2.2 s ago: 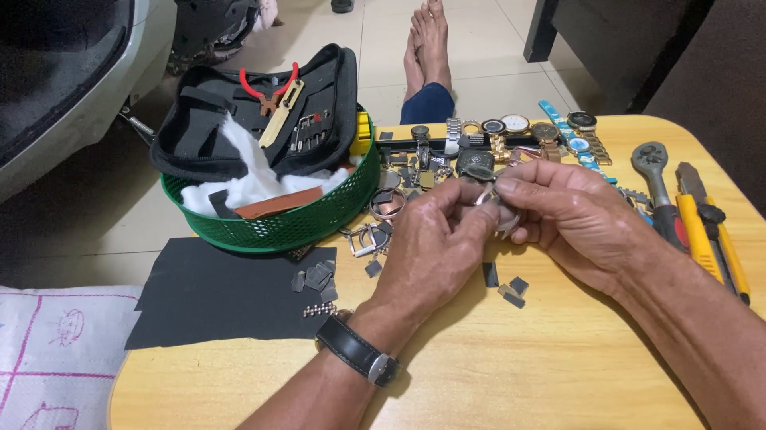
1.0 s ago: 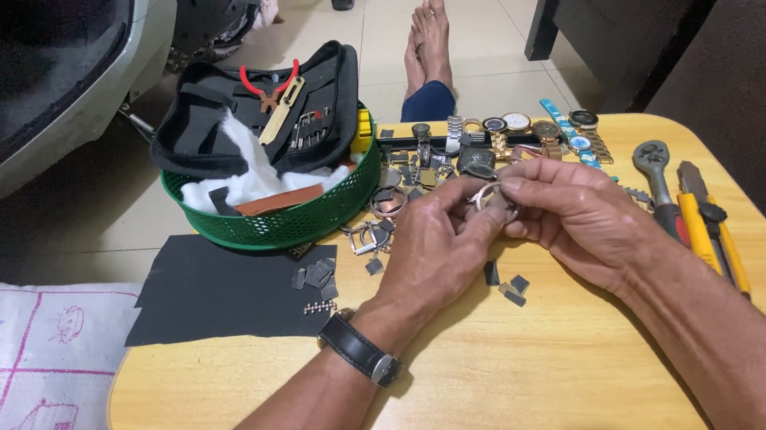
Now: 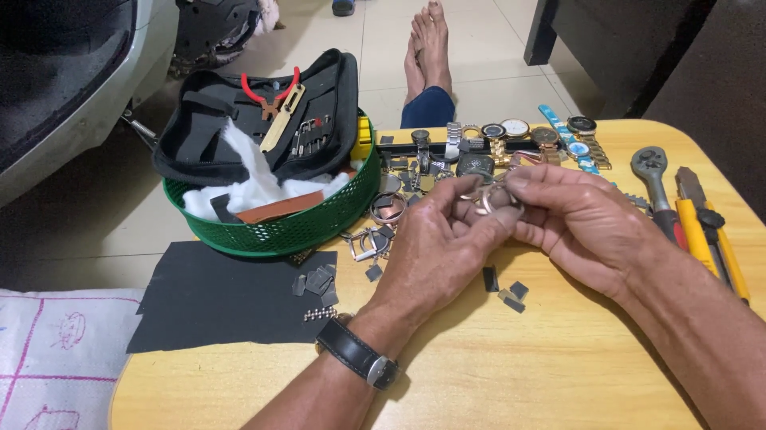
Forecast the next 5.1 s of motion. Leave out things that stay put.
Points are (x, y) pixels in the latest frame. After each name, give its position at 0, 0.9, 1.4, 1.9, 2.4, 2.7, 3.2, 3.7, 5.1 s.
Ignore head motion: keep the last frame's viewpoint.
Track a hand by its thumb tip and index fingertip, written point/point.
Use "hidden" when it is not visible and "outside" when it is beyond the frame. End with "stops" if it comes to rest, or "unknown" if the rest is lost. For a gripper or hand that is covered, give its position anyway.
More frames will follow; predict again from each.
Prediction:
round silver watch case: (498, 201) (506, 212) (503, 207) (509, 210) (507, 202) (513, 213) (496, 194) (497, 196) (504, 204)
left hand: (507, 222)/(478, 182) (520, 240)/(514, 190) (517, 240)/(508, 200) (520, 235)/(507, 196) (524, 239)/(520, 209) (526, 239)/(522, 206) (506, 213)/(483, 179) (521, 220)/(485, 205) (522, 228)/(487, 211)
right hand: (522, 182)/(506, 175) (501, 189)/(495, 186) (496, 212)/(488, 190) (516, 183)/(495, 175) (498, 211)/(485, 184) (518, 189)/(497, 178) (528, 185)/(493, 168) (520, 177)/(498, 173) (513, 186)/(491, 172)

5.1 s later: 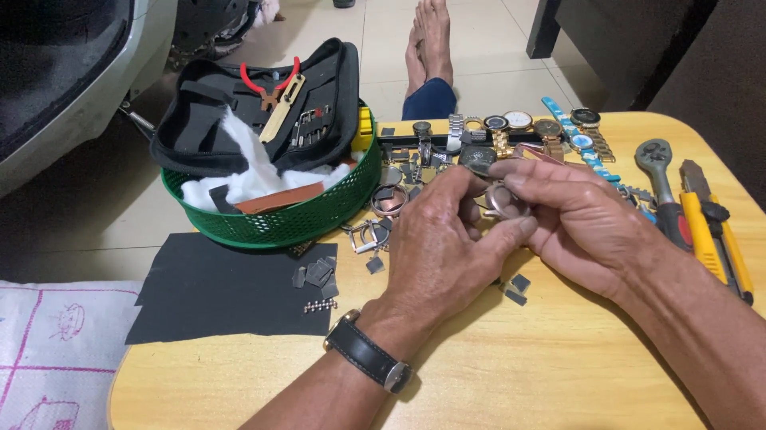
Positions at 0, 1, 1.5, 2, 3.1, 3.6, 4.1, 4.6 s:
round silver watch case: (507, 199) (487, 197) (486, 195) (475, 191) (485, 188) (484, 193) (480, 196) (488, 195)
left hand: (525, 223)/(490, 206) (501, 218)/(490, 177) (500, 217)/(477, 177) (495, 209)/(464, 181) (491, 208)/(476, 164) (493, 214)/(477, 164) (495, 217)/(477, 178) (498, 218)/(485, 171)
right hand: (517, 182)/(494, 167) (513, 187)/(485, 169) (513, 180)/(492, 167) (505, 187)/(482, 173) (516, 193)/(487, 161) (513, 194)/(484, 163) (509, 201)/(487, 173) (511, 186)/(492, 173)

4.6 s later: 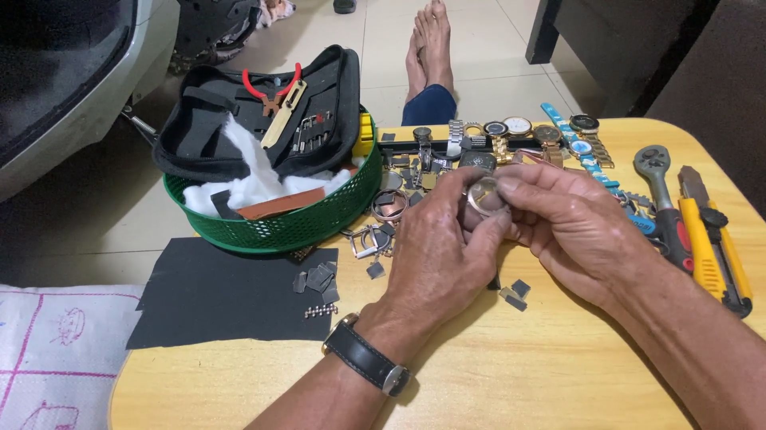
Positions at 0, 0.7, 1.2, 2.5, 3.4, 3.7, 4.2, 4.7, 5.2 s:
round silver watch case: (487, 197) (481, 191) (499, 201) (506, 211) (498, 200) (492, 196) (510, 201) (500, 203) (494, 201)
left hand: (497, 221)/(484, 173) (495, 212)/(476, 172) (511, 228)/(503, 181) (514, 233)/(491, 188) (518, 223)/(493, 186) (507, 216)/(486, 179) (518, 224)/(507, 184) (513, 221)/(490, 187) (509, 221)/(488, 186)
right hand: (510, 189)/(492, 175) (513, 188)/(494, 173) (518, 180)/(502, 172) (523, 188)/(500, 179) (520, 176)/(502, 170) (522, 184)/(505, 172) (531, 169)/(511, 164) (526, 182)/(505, 169) (523, 193)/(500, 172)

